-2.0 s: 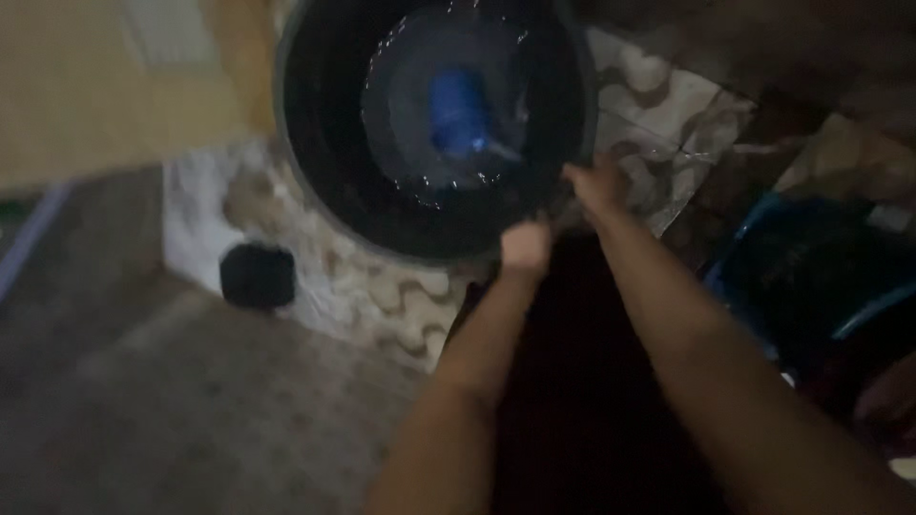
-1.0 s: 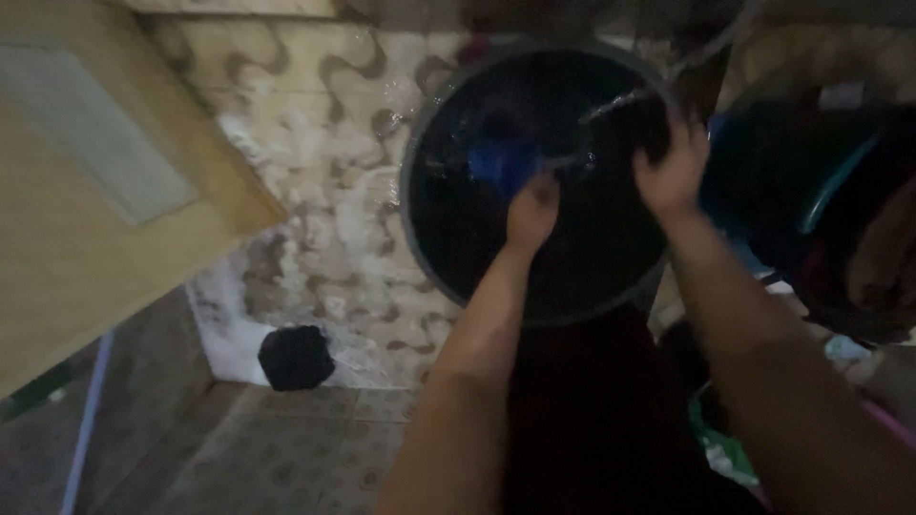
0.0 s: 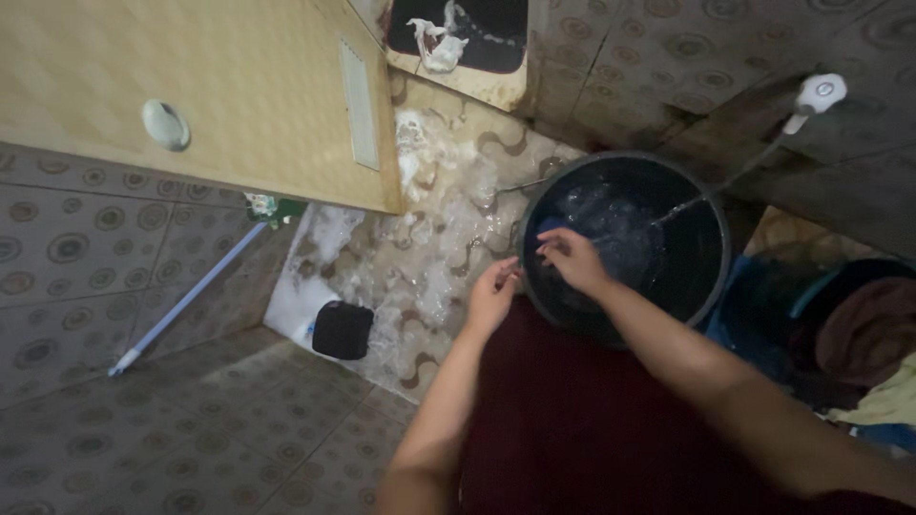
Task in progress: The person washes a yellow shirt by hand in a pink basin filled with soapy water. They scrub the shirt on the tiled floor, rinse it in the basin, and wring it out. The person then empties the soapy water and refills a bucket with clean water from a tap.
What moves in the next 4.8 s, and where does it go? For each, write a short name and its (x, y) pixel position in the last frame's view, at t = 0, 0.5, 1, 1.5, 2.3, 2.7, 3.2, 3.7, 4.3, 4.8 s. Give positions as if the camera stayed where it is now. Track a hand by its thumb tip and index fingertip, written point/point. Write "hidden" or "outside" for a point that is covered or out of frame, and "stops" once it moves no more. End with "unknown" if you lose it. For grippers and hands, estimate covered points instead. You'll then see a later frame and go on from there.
blue plastic water dipper: (555, 233) (555, 233) (555, 233) (555, 233) (555, 233) (570, 257) (569, 251) (587, 230) (604, 314) (631, 291)
left hand: (515, 278)/(517, 261) (572, 264)/(576, 246) (582, 256)/(588, 240) (595, 258)/(601, 242) (562, 269)/(566, 256) (551, 249)/(554, 233) (541, 231)/(546, 219) (548, 232)/(553, 221) (556, 346)/(555, 335) (581, 388)/(594, 381)
right hand: (547, 251)/(541, 239) (622, 240)/(616, 227) (671, 266)/(664, 251) (673, 261)/(665, 245) (638, 291)/(647, 269) (590, 262)/(605, 239) (592, 231)/(599, 233) (598, 230)/(603, 220) (656, 379)/(616, 337) (683, 400)/(661, 352)

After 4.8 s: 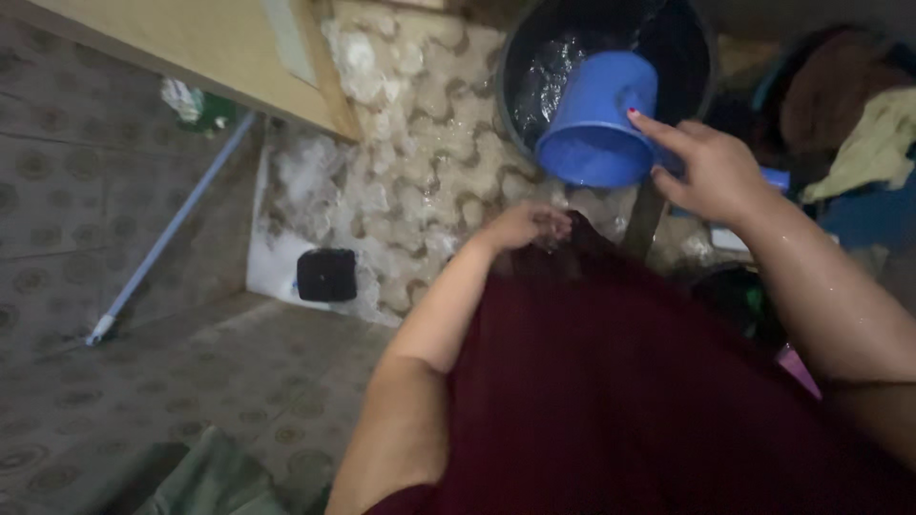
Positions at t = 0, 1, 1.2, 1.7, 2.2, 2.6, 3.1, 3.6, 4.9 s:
blue plastic water dipper: (601, 120) (482, 166) (512, 119) (614, 79) (555, 103) (574, 68) (774, 117) (775, 95) (392, 186)
left hand: (555, 231)/(569, 222) (479, 234)/(479, 216) (500, 230)/(503, 231) (515, 173)/(520, 161) (509, 164)/(514, 155) (524, 174)/(529, 166) (610, 182)/(622, 174) (585, 177)/(593, 170) (453, 237)/(447, 225)
right hand: (658, 177)/(628, 119) (561, 216)/(499, 203) (586, 188)/(544, 153) (630, 141)/(650, 95) (560, 148)/(562, 119) (589, 127)/(606, 104) (777, 231)/(753, 174) (792, 184)/(750, 123) (536, 199)/(512, 172)

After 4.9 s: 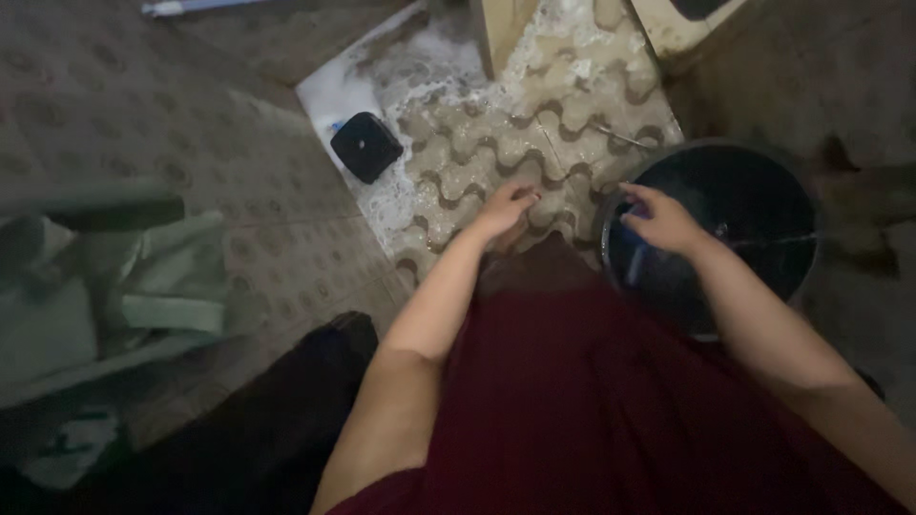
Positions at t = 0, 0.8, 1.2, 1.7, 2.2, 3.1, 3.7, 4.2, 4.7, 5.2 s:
left hand: (533, 199)/(532, 186) (475, 225)/(470, 222) (480, 183)/(480, 174) (486, 219)/(480, 204) (532, 178)/(533, 174) (543, 203)/(539, 211) (545, 202)/(539, 212) (547, 199)/(540, 201) (553, 198)/(540, 177) (520, 193)/(506, 158)
right hand: (625, 220)/(623, 186) (551, 239)/(567, 223) (585, 187)/(583, 192) (552, 213)/(548, 203) (516, 198)/(523, 164) (533, 188)/(521, 169) (512, 167)/(495, 131) (529, 135)/(526, 147) (527, 141)/(526, 148) (582, 186)/(595, 155)

